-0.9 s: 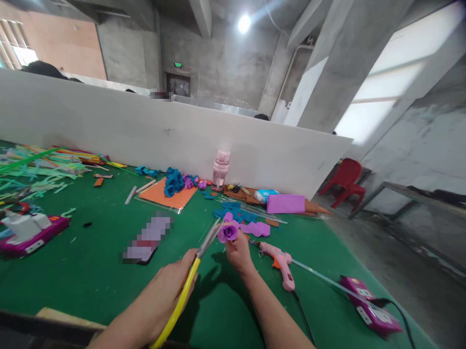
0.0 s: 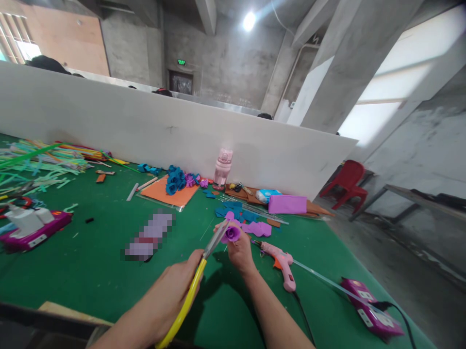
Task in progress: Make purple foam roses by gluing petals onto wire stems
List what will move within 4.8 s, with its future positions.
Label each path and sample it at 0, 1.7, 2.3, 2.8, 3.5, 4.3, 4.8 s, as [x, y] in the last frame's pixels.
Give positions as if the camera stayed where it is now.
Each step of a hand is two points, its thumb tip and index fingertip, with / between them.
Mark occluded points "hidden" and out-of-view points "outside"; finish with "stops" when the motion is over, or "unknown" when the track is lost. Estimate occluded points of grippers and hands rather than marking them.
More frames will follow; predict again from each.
purple foam rose on wire stem: [232, 233] [230, 219] [235, 215] [235, 212] [232, 215] [235, 221] [233, 221]
yellow-handled shears: [199, 271] hidden hidden [114, 235] stops
right hand: [224, 233]/[218, 229] [229, 223]/[225, 228] [228, 222]/[229, 221] [228, 220]/[225, 222] [226, 222]/[221, 231] [235, 221]/[237, 220] [236, 224]/[234, 222]

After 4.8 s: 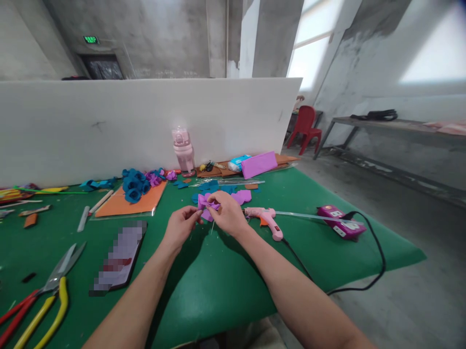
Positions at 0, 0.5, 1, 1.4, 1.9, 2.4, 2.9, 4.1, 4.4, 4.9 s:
purple foam rose on wire stem: [206, 206] [206, 205] [197, 206] [197, 207] [203, 211] [204, 213] [202, 213] [199, 205] stops
left hand: [205, 210]/[204, 214] [206, 211]/[205, 215] [202, 210]/[202, 208] [199, 210]/[201, 209] [197, 211]/[201, 208] [196, 212]/[202, 212] [201, 214]/[204, 213] [196, 213]/[198, 211] stops
right hand: [209, 207]/[207, 206] [207, 207]/[206, 209] [215, 193]/[213, 199] [204, 206]/[205, 210] [205, 209]/[205, 208] [208, 209]/[205, 211] [205, 207]/[207, 210] [205, 207]/[206, 208] [199, 213]/[200, 212] [202, 211]/[206, 211]

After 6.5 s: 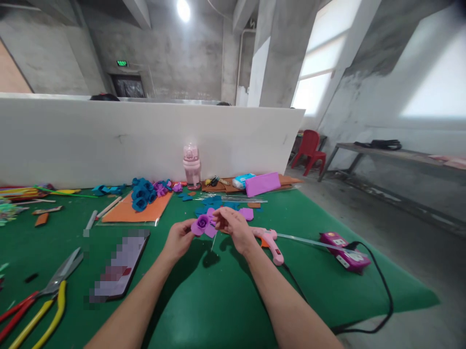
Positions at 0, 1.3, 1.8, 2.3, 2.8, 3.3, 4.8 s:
purple foam rose on wire stem: [205, 225] [208, 231] [207, 235] [208, 237] [208, 229] [208, 225] [204, 222]
right hand: [220, 209]/[214, 216] [212, 220]/[212, 226] [208, 226]/[206, 227] [210, 227]/[210, 232] [211, 220]/[212, 223] [214, 218]/[213, 221] [217, 213]/[214, 220]

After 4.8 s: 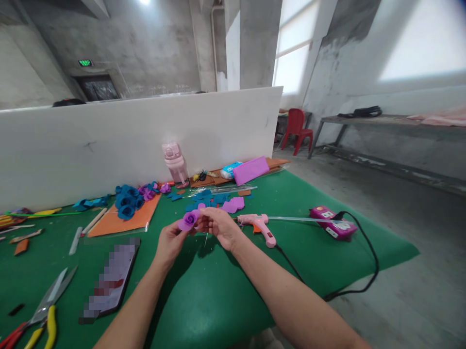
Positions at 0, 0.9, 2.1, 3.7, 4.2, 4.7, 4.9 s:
purple foam rose on wire stem: [190, 221] [191, 222] [185, 229] [197, 231] [195, 236] [193, 247] [194, 247]
yellow-handled shears: [42, 317] [42, 317] [42, 317] hidden hidden [135, 330] [147, 320]
left hand: [194, 226]/[195, 226] [192, 226]/[193, 222] [187, 225]/[187, 221] unknown
right hand: [200, 210]/[199, 218] [196, 219]/[195, 215] [195, 217]/[192, 215] [189, 233]/[187, 227] [188, 235]/[189, 230] [183, 246]/[184, 240] [183, 247]/[183, 241]

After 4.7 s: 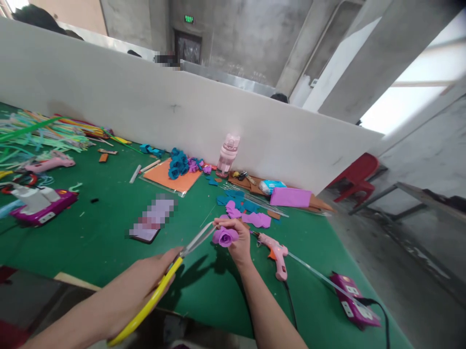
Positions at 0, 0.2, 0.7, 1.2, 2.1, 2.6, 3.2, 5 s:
purple foam rose on wire stem: [225, 237] [226, 238] [227, 238] [227, 238] [227, 237] [227, 238] [226, 238] [236, 220]
yellow-handled shears: [172, 269] [180, 267] [185, 267] [185, 266] [185, 266] [185, 266] [184, 266] [200, 247]
left hand: [171, 278]/[186, 255] [177, 280]/[191, 256] [176, 288]/[193, 260] [175, 287]/[193, 260] [177, 282]/[193, 260] [176, 281]/[192, 262] [175, 284]/[191, 261] [212, 253]/[210, 249]
right hand: [218, 231]/[221, 227] [218, 232]/[220, 227] [217, 233]/[221, 228] [217, 233]/[221, 228] [216, 234]/[221, 229] [216, 234]/[220, 229] [216, 233]/[220, 229] [226, 220]/[226, 221]

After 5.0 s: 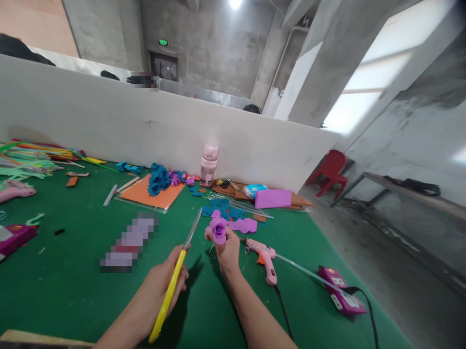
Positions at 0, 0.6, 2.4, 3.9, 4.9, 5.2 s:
purple foam rose on wire stem: [219, 231] [223, 234] hidden [221, 223] [216, 224] [213, 219]
yellow-handled shears: [178, 267] [199, 269] [203, 267] [86, 243] stops
left hand: [194, 271]/[194, 267] [199, 277]/[208, 264] [204, 275]/[209, 267] [134, 239]/[134, 233] [212, 231]/[212, 229] [212, 228]/[209, 230]

